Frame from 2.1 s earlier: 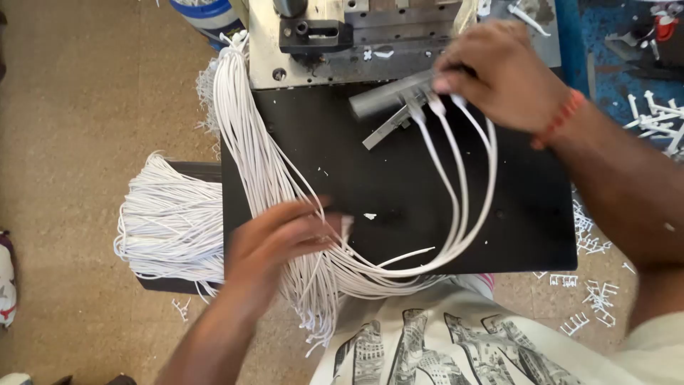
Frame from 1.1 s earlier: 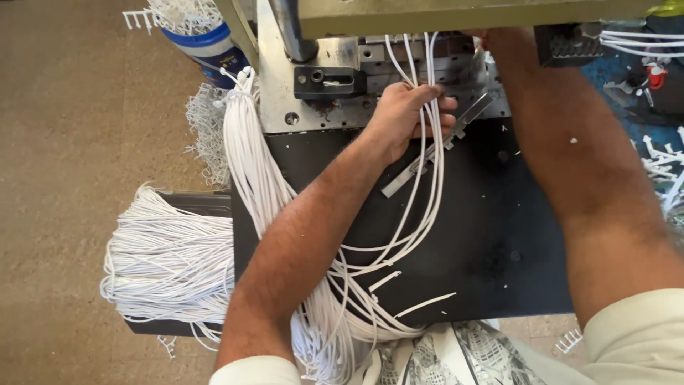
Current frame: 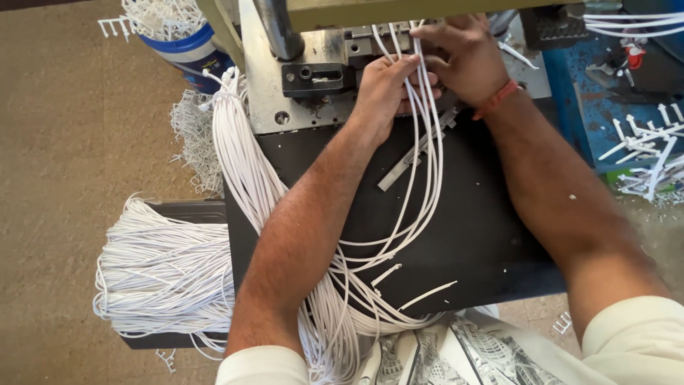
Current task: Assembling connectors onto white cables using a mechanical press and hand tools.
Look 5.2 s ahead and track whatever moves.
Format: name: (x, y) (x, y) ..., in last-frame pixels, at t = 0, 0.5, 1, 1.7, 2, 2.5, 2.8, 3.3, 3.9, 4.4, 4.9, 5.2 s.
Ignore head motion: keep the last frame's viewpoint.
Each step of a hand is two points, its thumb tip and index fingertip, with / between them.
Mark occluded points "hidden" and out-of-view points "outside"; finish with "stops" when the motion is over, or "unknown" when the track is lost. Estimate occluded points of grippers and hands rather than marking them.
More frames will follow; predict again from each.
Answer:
slotted metal connector holder bar: (425, 142) (425, 142) (425, 142) (425, 142) (425, 142) (425, 142) (425, 142) (425, 142) (425, 142) (425, 142) (472, 164) (534, 205)
bunch of four white cables: (430, 171) (426, 168) (429, 163) (421, 159) stops
left hand: (412, 55)/(425, 66) (407, 66)/(402, 91) (410, 73)/(410, 90) (397, 63)/(392, 89) (393, 64)/(391, 86) (354, 174)/(325, 163) (153, 284)/(158, 274) (252, 306)/(246, 291) (304, 329)/(293, 312) (178, 337)/(163, 328) (175, 380)/(169, 371) (174, 372)/(171, 357)
right hand: (423, 61)/(421, 34) (429, 55)/(431, 45) (431, 49)/(432, 38) (396, 37)/(403, 22) (379, 40)/(377, 20) unknown

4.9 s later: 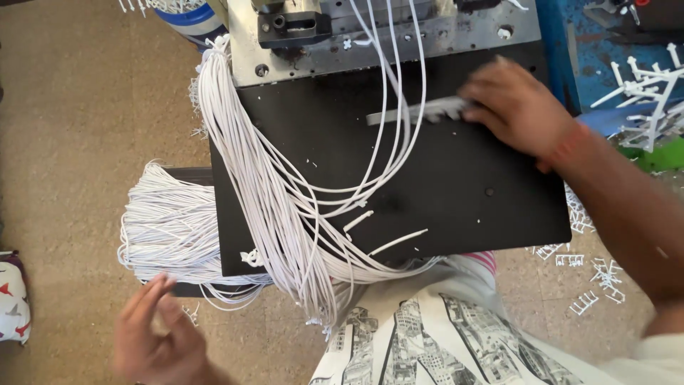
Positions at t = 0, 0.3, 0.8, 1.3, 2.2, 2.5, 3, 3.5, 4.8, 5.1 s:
slotted metal connector holder bar: (444, 108) (518, 152) (518, 152) (518, 152) (518, 152) (483, 145) (472, 87) (470, 88) (456, 112) (456, 112)
bunch of four white cables: hidden (380, 285) (374, 272) (497, 227) (508, 206) (498, 192) (474, 191) (480, 190) (493, 237) (460, 301)
single white cable: hidden hidden hidden hidden hidden hidden hidden hidden (474, 172) (296, 271)
left hand: (169, 296)/(164, 289) (178, 296)/(177, 285) (262, 244)/(264, 239) (470, 252)/(459, 228) (538, 110)/(565, 91) (483, 153)/(491, 114) (437, 145)/(428, 128) (433, 146)/(427, 124) (358, 121)/(363, 114) unknown
right hand: (468, 117)/(466, 93) (520, 230)/(523, 206) (405, 284)/(399, 267) (504, 274)/(487, 250) (507, 167)/(478, 174) (531, 136)/(523, 124) (476, 137)/(474, 130) (476, 140)/(471, 142) (582, 196)/(562, 194) (512, 273)/(499, 270)

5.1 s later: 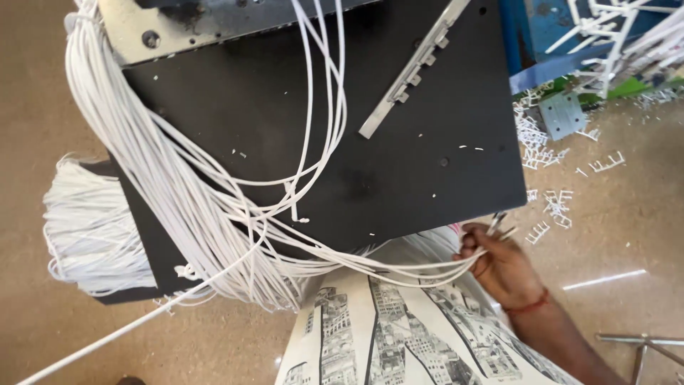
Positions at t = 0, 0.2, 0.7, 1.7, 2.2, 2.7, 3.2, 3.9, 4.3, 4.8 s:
slotted metal connector holder bar: (417, 64) (417, 64) (417, 64) (447, 56) (445, 37) (446, 37) (446, 40) (443, 45) (441, 45) (436, 49)
bunch of four white cables: (433, 275) (401, 275) (370, 260) (456, 210) (469, 192) (471, 194) (463, 193) (458, 193) (466, 181) (462, 189)
single white cable: (259, 261) (217, 284) (254, 274) hidden hidden hidden hidden hidden hidden hidden
right hand: (483, 233)/(470, 232) (425, 227)/(415, 229) (422, 215)/(418, 213) (528, 91)/(513, 65) (450, 87)/(456, 80) (440, 97)/(445, 103) (436, 107)/(437, 98) (429, 107)/(428, 101) (479, 66)/(483, 32) (455, 78)/(458, 70)

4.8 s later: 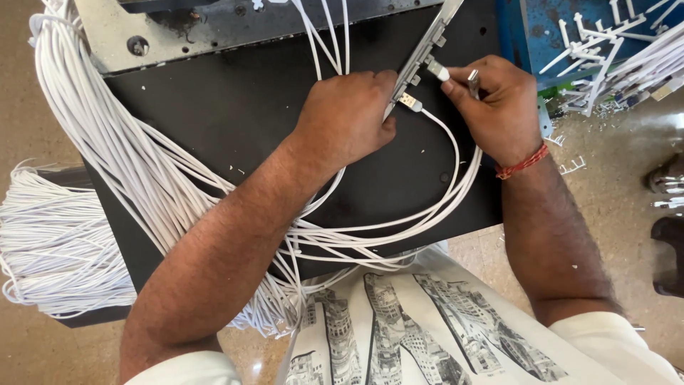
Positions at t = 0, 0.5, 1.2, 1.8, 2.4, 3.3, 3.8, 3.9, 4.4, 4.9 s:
slotted metal connector holder bar: (423, 51) (420, 49) (430, 44) (439, 53) (439, 65) (429, 58) (436, 60) (437, 60) (443, 64) (436, 68)
bunch of four white cables: (454, 195) (456, 197) (465, 197) (468, 203) (473, 201) (464, 197) (476, 195) (478, 195) (473, 194) (469, 205)
right hand: (446, 83)/(449, 75) (440, 96)/(443, 77) (440, 86)/(439, 100) (503, 137)/(516, 63) (483, 98)/(480, 81) (452, 93)/(454, 88) (451, 78)/(452, 97) (451, 77)/(452, 95) (468, 96)/(472, 61) (503, 121)/(506, 89)

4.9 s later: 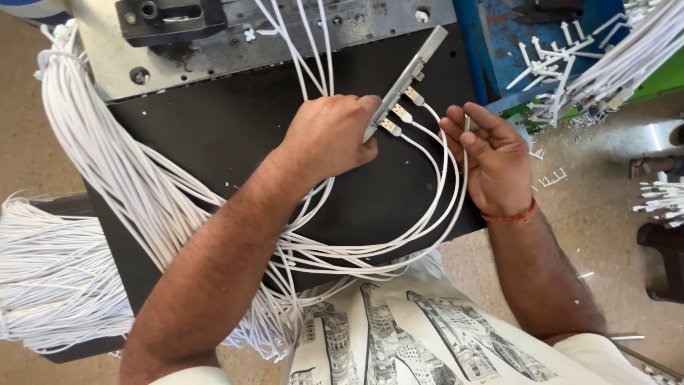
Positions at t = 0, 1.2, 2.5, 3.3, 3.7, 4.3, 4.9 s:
slotted metal connector holder bar: hidden hidden hidden hidden hidden outside (312, 63)
slotted metal connector holder bar: (404, 81) (405, 88) (340, 118) (340, 118) (340, 118) (340, 118) (379, 113)
bunch of four white cables: (320, 83) (320, 83) (341, 108) (344, 94) (347, 96) (182, 170) hidden
bunch of four white cables: (448, 205) (444, 200) (409, 203) (409, 203) (409, 203) (409, 203) (432, 200)
left hand: (367, 140)/(361, 119) (367, 151)/(361, 120) (313, 26)/(297, 26) (305, 13)/(277, 7) (317, 16)/(310, 18) (188, 250)/(210, 280) (154, 323)/(149, 316)
right hand: (471, 131)/(470, 103) (427, 91)/(426, 77) outside outside unknown

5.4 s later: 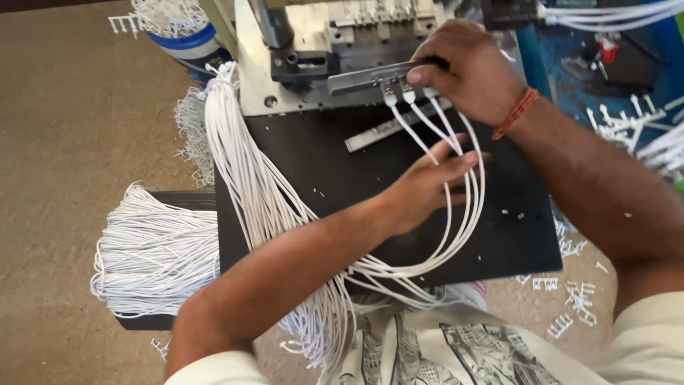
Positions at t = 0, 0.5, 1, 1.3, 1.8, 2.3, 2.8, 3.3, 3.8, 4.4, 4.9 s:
bunch of four white cables: (465, 209) (398, 147) (399, 142) (402, 143) (404, 147) (405, 152) (421, 159) stops
bunch of several white cables: hidden (416, 258) (416, 258) (416, 258) (416, 258) (416, 258) (416, 258) (416, 258) (416, 258) (422, 274) (435, 272)
left hand: (469, 154)/(474, 139) (407, 24)/(417, 45) (397, 23)/(408, 42) (387, 43)/(392, 54) (384, 55)/(353, 43) (364, 60)/(357, 11) (367, 90)/(358, 19) (305, 309)/(291, 285) (284, 300)/(276, 287) (203, 304)/(203, 290) (251, 294)/(262, 290)
right hand: (410, 78)/(419, 64) outside outside (403, 18)/outside (389, 28)/(387, 6) (363, 47)/(371, 12) (403, 58)/outside (520, 266)/(530, 242) (521, 258)/(524, 242) (429, 315)/(416, 306) (475, 314)/(452, 307)

